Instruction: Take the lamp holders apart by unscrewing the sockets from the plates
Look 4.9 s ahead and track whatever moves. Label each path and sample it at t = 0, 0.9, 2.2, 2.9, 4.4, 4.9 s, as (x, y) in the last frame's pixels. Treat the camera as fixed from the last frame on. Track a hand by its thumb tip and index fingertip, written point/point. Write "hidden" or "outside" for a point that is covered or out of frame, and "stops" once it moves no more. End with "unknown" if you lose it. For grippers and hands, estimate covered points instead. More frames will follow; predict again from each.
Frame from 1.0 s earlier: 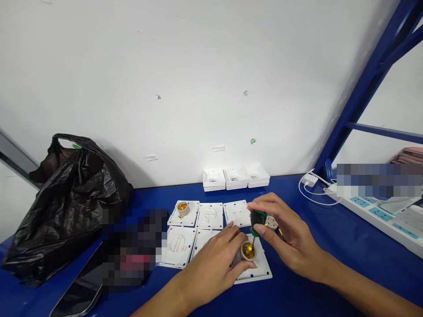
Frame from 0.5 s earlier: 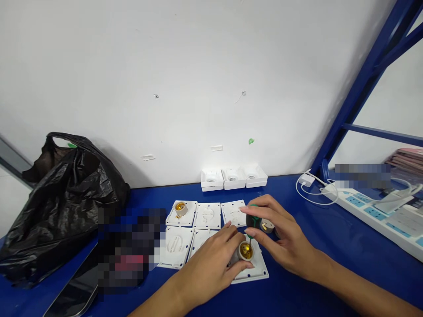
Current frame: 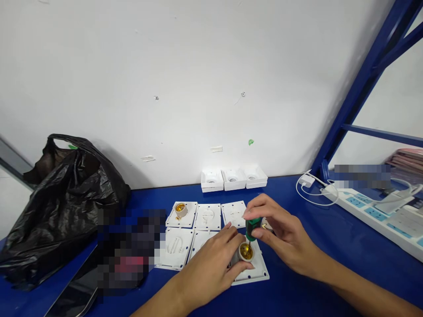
green and black screwdriver: (252, 228) (252, 228) (253, 224) (283, 187) (291, 193) (285, 199)
ceramic socket with brass insert: (245, 253) (245, 252) (244, 252) (244, 246) (269, 247) (271, 248)
left hand: (253, 268)/(251, 250) (253, 266)/(251, 252) (253, 265)/(250, 251) (251, 257)/(250, 243) (262, 259)/(267, 248) (259, 253)/(263, 251)
right hand: (255, 229)/(240, 218) (258, 226)/(246, 220) (259, 221)/(246, 214) (296, 174)/(289, 165) (295, 178)/(290, 171) (288, 185)/(281, 177)

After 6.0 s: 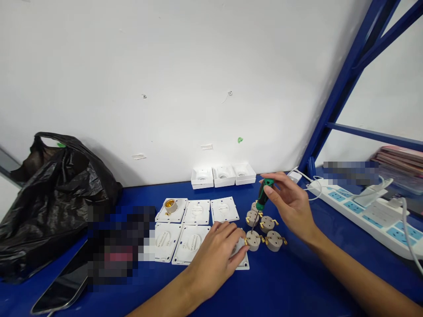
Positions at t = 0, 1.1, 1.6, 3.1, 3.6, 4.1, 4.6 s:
green and black screwdriver: (262, 197) (267, 198) (267, 196) (262, 196) (246, 197) (239, 203) (242, 204)
ceramic socket with brass insert: (171, 206) (171, 206) (171, 206) (171, 204) (167, 192) (177, 200) (175, 206)
white square base plate: (171, 211) (171, 211) (171, 211) (175, 212) (175, 197) (185, 205) (183, 210)
left hand: (245, 246)/(247, 244) (247, 248)/(247, 245) (247, 241)/(247, 240) (177, 204)/(173, 201) (179, 191)/(173, 188) (188, 198)/(183, 197) (183, 201)/(179, 205)
right hand: (266, 187)/(262, 177) (268, 190)/(265, 179) (272, 186)/(270, 176) (266, 189)/(265, 179) (246, 199)/(247, 193) (238, 207)/(238, 201) (241, 207)/(241, 202)

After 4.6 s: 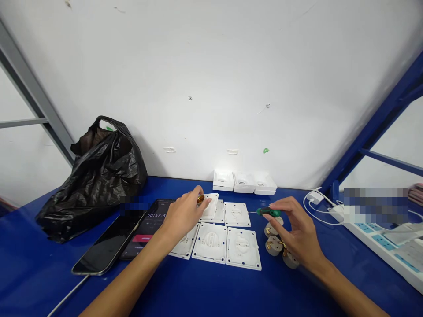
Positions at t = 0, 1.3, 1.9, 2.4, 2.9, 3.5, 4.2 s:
green and black screwdriver: (269, 212) (288, 203) (293, 202) (275, 217) (260, 218) (264, 214) (267, 223)
ceramic socket with brass insert: (200, 201) (257, 227) (263, 243) (251, 241) (246, 241) (252, 244) (248, 249)
white square base plate: (208, 207) (262, 238) (266, 251) (252, 249) (247, 249) (251, 252) (248, 258)
left hand: (207, 198)/(203, 201) (256, 234)/(252, 227) (262, 272)/(255, 245) (250, 284)/(254, 241) (242, 306)/(253, 239) (243, 290)/(258, 240) (246, 294)/(250, 242)
right hand: (268, 215)/(269, 210) (287, 205)/(293, 201) (292, 205)/(300, 199) (272, 216)/(273, 203) (259, 226)/(255, 205) (261, 218)/(261, 198) (259, 226)/(261, 206)

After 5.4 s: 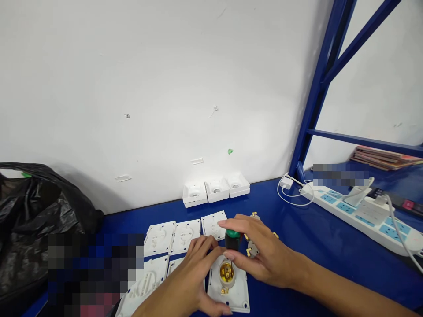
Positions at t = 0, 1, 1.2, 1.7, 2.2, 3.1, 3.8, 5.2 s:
green and black screwdriver: (232, 242) (239, 240) (239, 243) (245, 244) (231, 256) (227, 237) (225, 237) (225, 244)
ceramic socket with brass insert: (227, 273) (228, 272) (229, 273) (230, 272) (229, 268) (229, 269) (230, 274) (231, 284)
white square base plate: (229, 284) (232, 281) (232, 280) (233, 276) (232, 276) (233, 277) (234, 281) (235, 292)
left hand: outside/(231, 255) (237, 316)/(235, 260) (238, 311)/(235, 255) (242, 306)/(233, 258) (237, 300)/(233, 264) (240, 309)/(235, 259) outside/(240, 258) outside/(245, 253)
right hand: (228, 255)/(219, 230) (233, 245)/(228, 226) (234, 245)/(229, 227) (237, 243)/(236, 230) (228, 261)/(213, 240) (232, 240)/(225, 225) (234, 239)/(222, 226) (235, 241)/(219, 230)

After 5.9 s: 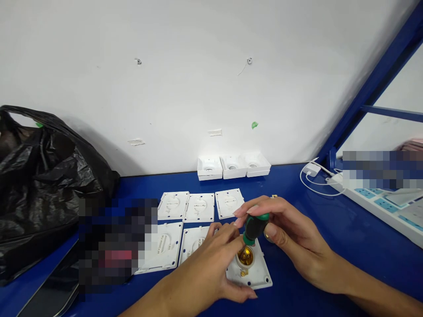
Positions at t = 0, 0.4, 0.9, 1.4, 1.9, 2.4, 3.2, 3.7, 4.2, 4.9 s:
green and black screwdriver: (254, 227) (254, 227) (254, 228) (254, 231) (252, 240) (247, 234) (250, 243) (250, 245) (248, 243) (258, 248)
left hand: (256, 305)/(262, 223) (255, 307)/(262, 224) (257, 309)/(265, 225) (255, 308)/(263, 227) (257, 301)/(266, 249) (257, 303)/(265, 243) (254, 304)/(267, 241) (255, 303)/(265, 245) (258, 305)/(267, 237) (257, 282)/(252, 253)
right hand: (268, 228)/(249, 216) (269, 228)/(251, 217) (269, 228)/(251, 217) (270, 231)/(250, 222) (255, 257)/(245, 230) (254, 250)/(241, 231) (256, 256)/(243, 226) (251, 269)/(246, 235) (256, 262)/(244, 235) (258, 260)/(253, 239)

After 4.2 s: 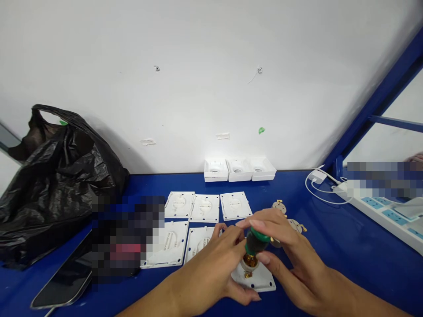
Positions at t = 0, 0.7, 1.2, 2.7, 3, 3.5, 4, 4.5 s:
green and black screwdriver: (256, 242) (265, 247) (261, 231) (260, 231) (259, 229) (262, 229) stops
left hand: (261, 307)/(272, 240) (261, 285)/(256, 256) (260, 279)/(252, 257) (261, 278)/(254, 253) (262, 278)/(256, 251) (263, 279)/(257, 251) (263, 277)/(257, 254) (261, 275)/(256, 255)
right hand: (262, 261)/(254, 233) (264, 259)/(262, 237) (266, 243)/(264, 225) (266, 241)/(257, 218) (266, 241)/(255, 222) (270, 236)/(257, 224) (270, 239)/(258, 225) (269, 236)/(260, 215)

